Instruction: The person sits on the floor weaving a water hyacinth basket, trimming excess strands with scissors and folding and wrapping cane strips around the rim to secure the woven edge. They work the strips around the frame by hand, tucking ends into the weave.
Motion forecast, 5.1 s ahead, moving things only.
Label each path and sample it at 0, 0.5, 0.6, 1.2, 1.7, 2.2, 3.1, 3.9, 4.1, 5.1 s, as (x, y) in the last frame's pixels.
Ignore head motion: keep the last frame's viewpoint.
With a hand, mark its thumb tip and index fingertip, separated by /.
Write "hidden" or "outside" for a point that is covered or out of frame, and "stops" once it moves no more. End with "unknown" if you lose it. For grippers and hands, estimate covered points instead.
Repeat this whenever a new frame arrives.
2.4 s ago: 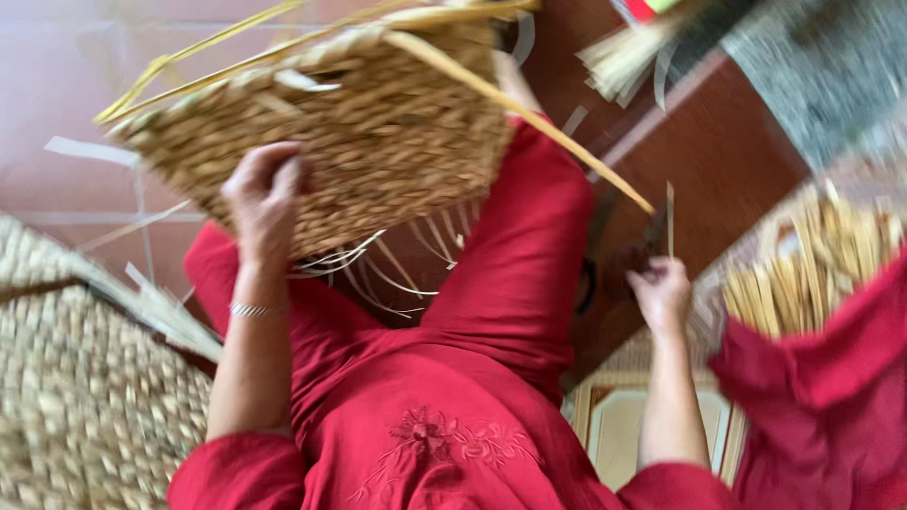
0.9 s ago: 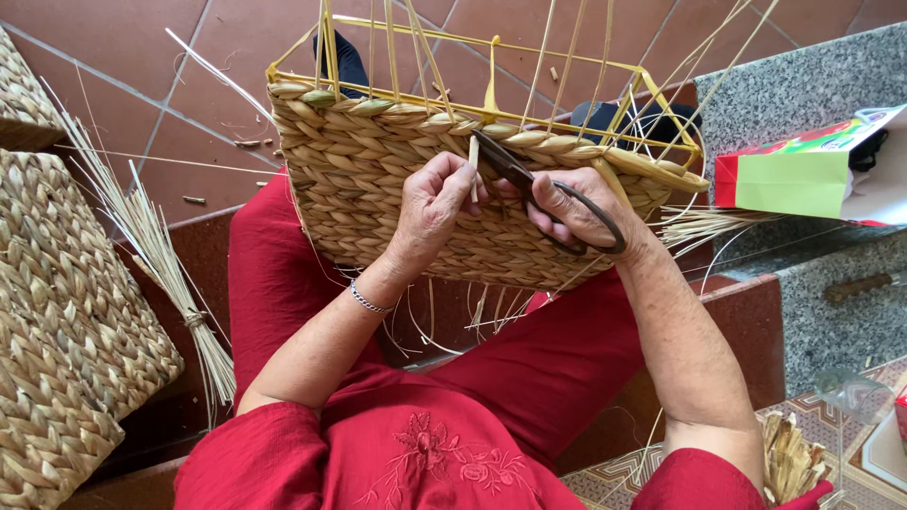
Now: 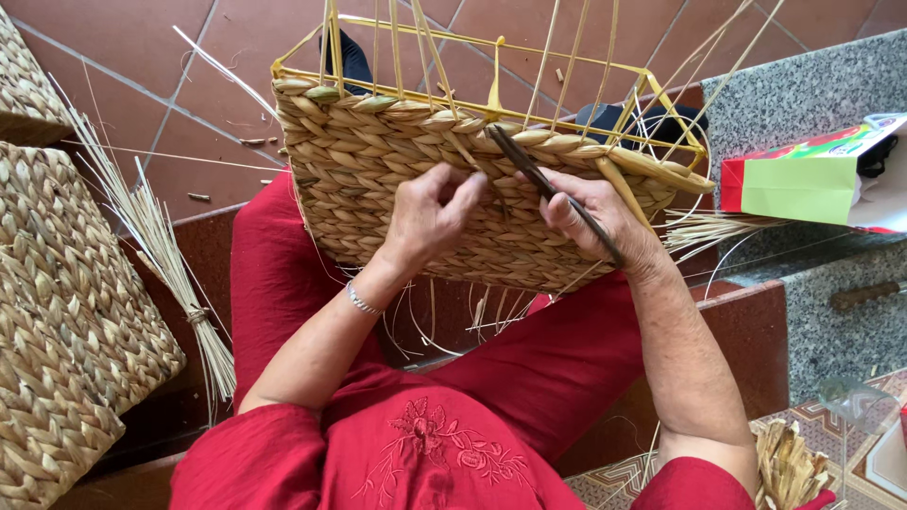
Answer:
dark metal scissors: (553, 194) (536, 194) (526, 190) (514, 178) (508, 180) (502, 186) (599, 326) (690, 391) (649, 343) (639, 412)
short strand offcut: (468, 159) (449, 159) (450, 158) (450, 157) (448, 157) (458, 195) hidden hidden hidden hidden
left hand: (480, 186)/(471, 198) (457, 178)/(452, 190) (458, 177)/(453, 188) (457, 177)/(450, 188) (454, 176)/(451, 189) (453, 217)/(449, 224) (414, 213)/(415, 215) (318, 126)/(333, 136) (317, 116)/(335, 135) (283, 147)/(279, 152)
right hand: (549, 203)/(521, 175) (535, 193)/(500, 189) (523, 184)/(497, 197) (498, 181)/(482, 180) (489, 186)/(481, 176) (482, 189)/(482, 180) (614, 331)/(576, 292) (665, 369)/(683, 365) (623, 323)/(650, 311) (626, 412)/(653, 409)

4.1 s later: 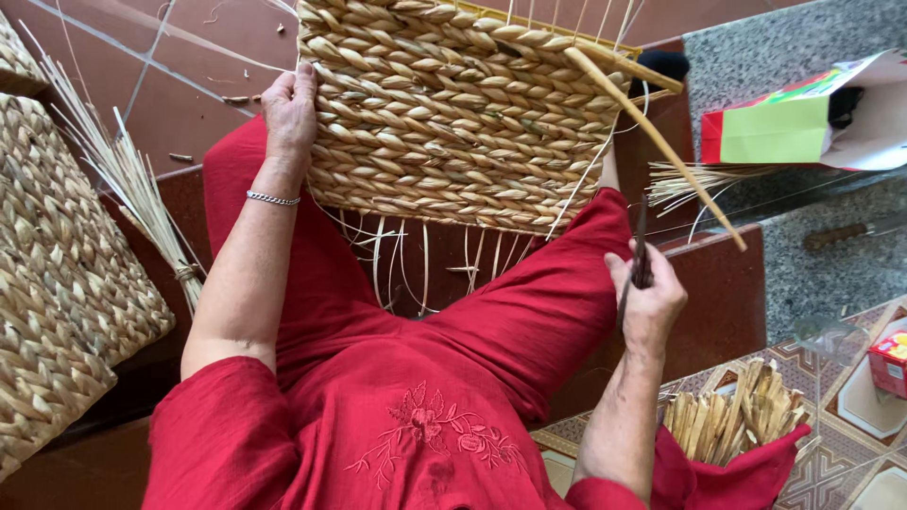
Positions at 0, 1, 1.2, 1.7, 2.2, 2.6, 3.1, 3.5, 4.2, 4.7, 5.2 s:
woven water hyacinth basket: (461, 113) (454, 122) (447, 124) (431, 134) (429, 160) (434, 161) (440, 164) (427, 164) (440, 169) (430, 162) (429, 161)
dark metal scissors: (636, 266) (626, 353) (656, 371) stops
left hand: (306, 52)/(324, 75) (271, 84)/(267, 90) (280, 62)/(278, 46) (288, 46)/(289, 61) (273, 57)/(276, 76) (284, 83)/(274, 50) (555, 142)/(575, 119) (561, 133)/(576, 84) (571, 175)/(582, 162) (581, 156)/(597, 145) (577, 147)/(575, 142)
right hand: (610, 258)/(636, 245) (613, 357)/(638, 354) (654, 292)/(664, 286) (592, 159)/(596, 152) (562, 234)/(583, 228) (587, 234)/(607, 219) (571, 215)/(627, 172) (617, 178)/(602, 181) (634, 168)/(648, 160) (637, 181)/(630, 182) (638, 179)/(627, 180)

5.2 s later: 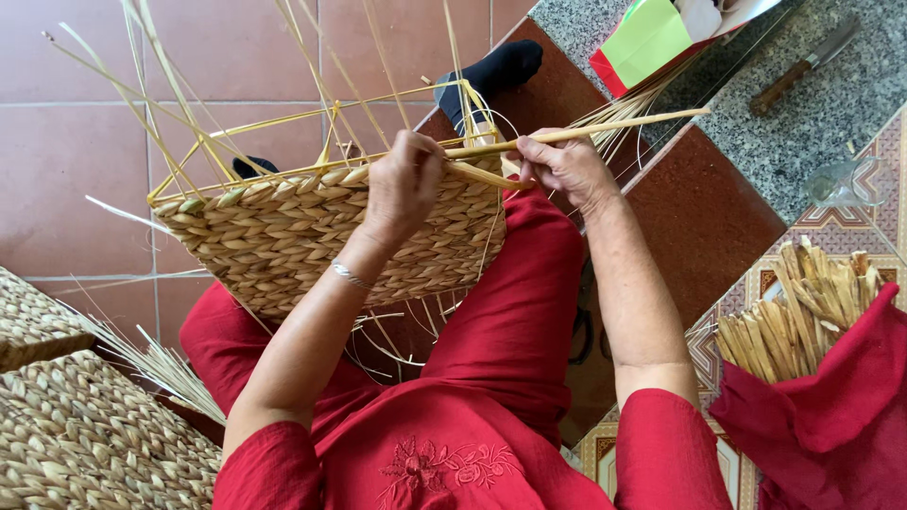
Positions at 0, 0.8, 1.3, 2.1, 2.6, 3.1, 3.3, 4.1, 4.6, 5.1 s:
left hand: (441, 150)/(434, 147) (443, 147)/(424, 110) (456, 150)/(467, 130) (461, 142)/(457, 138) (460, 141)/(446, 130) (463, 163)/(478, 146) (460, 181)/(480, 151) (477, 201)/(481, 151) (458, 155)/(453, 151) (458, 157)/(462, 145)
right hand: (521, 140)/(515, 146) (486, 162)/(491, 169) (536, 172)/(546, 168) (521, 148)/(524, 139) (487, 155)/(509, 155) (559, 184)/(563, 181) (529, 173)/(535, 165) (487, 167)/(492, 155) (492, 147)/(483, 130) (534, 117)/(540, 125)

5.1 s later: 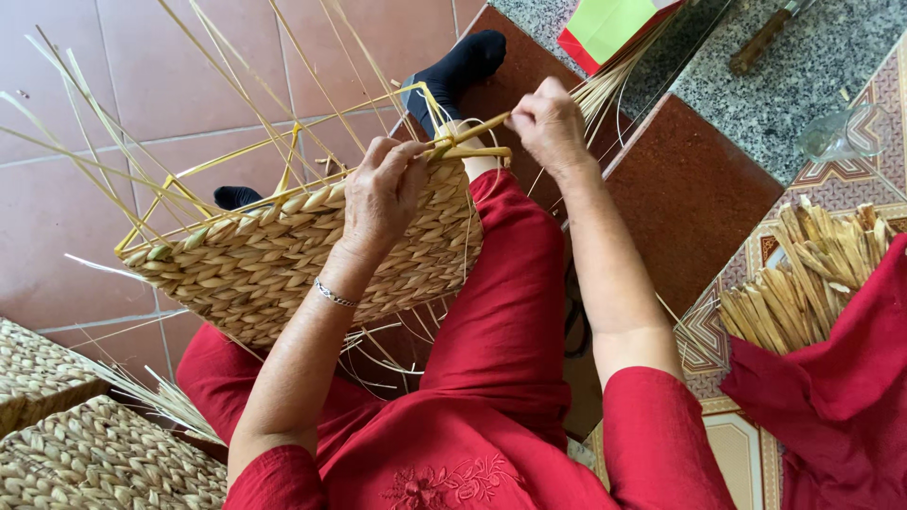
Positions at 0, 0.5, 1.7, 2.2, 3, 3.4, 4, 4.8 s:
woven water hyacinth basket: (305, 252) (305, 249) (308, 246) (308, 241) (309, 242) (329, 260) (370, 265) (380, 279)
left hand: (424, 159)/(426, 146) (448, 175)/(446, 146) (452, 220)/(467, 196) (428, 128)/(431, 121) (430, 138)/(434, 121) (424, 162)/(419, 153) (415, 163)/(417, 150) (446, 218)/(411, 220)
right hand: (504, 104)/(511, 112) (549, 146)/(551, 155) (460, 119)/(469, 118) (457, 119)/(441, 134) (457, 110)/(432, 126) (439, 129)/(420, 133) (658, 221)/(656, 214) (759, 242)/(759, 241)

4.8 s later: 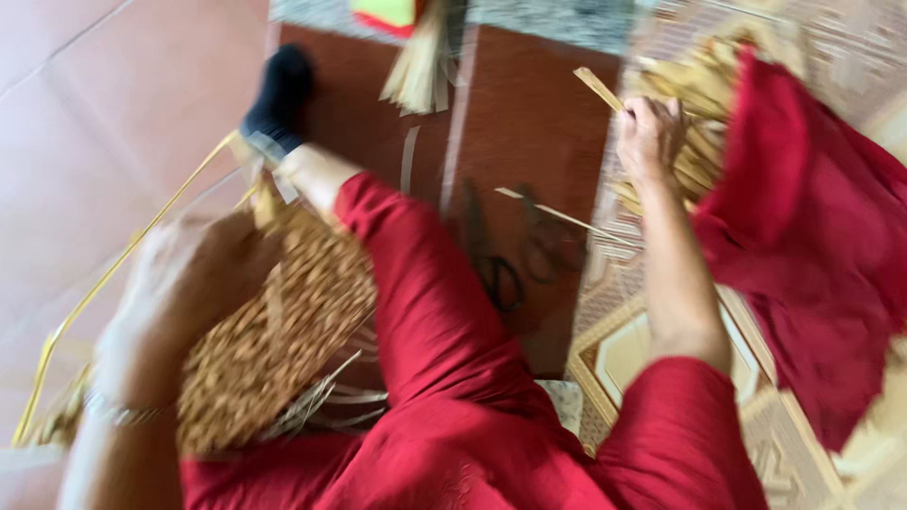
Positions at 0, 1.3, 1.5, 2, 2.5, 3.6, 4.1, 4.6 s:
woven water hyacinth basket: (241, 326) (177, 327) (173, 327) (176, 328) (178, 327) (198, 322) (162, 332) (167, 332)
long water hyacinth strand: (616, 105) (178, 241) (238, 260) (258, 260) (263, 267) (277, 155) (258, 224) (182, 200)
left hand: (277, 237)/(247, 255) (136, 262)/(125, 249) (205, 243)/(194, 206) (226, 203)/(219, 216) (250, 195)/(235, 197) (235, 220)/(233, 217) (296, 207)/(256, 168) (219, 199)/(189, 176)
right hand: (619, 103)/(618, 101) (245, 246)/(224, 193) (254, 240)/(242, 197) (261, 240)/(246, 201) (267, 224)/(254, 192) (391, 21)/(385, 26) (279, 198)/(255, 193) (254, 168)/(232, 157)

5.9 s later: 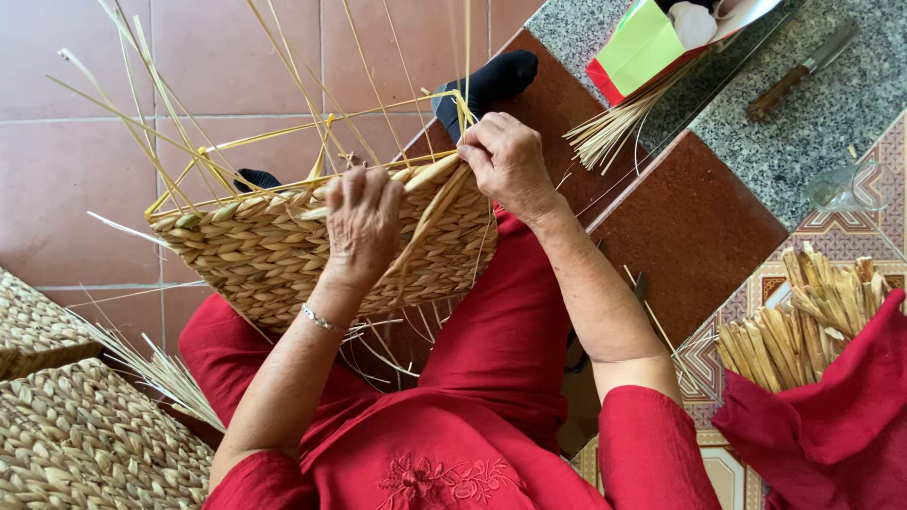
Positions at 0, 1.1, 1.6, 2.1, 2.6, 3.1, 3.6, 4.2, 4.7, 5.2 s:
long water hyacinth strand: (418, 181) (391, 172) (398, 133) (386, 195) (401, 180) (385, 190) (362, 205) (363, 200) (399, 198) (397, 202)
left hand: (392, 196)/(393, 194) (381, 189)/(387, 170) (430, 136)/(422, 112) (435, 218)/(446, 189) (383, 207)/(393, 198) (390, 206)/(395, 182) (411, 204)/(419, 191) (403, 162)/(404, 155) (389, 208)/(389, 168) (378, 221)/(384, 215)
right hand: (461, 144)/(467, 146) (451, 168)/(444, 153) (452, 153)/(452, 144) (441, 150)/(441, 148) (440, 149)/(445, 153) (430, 142)/(434, 132) (444, 169)/(427, 157) (431, 155)/(430, 145) (416, 155)/(423, 157) (413, 150)/(426, 152)

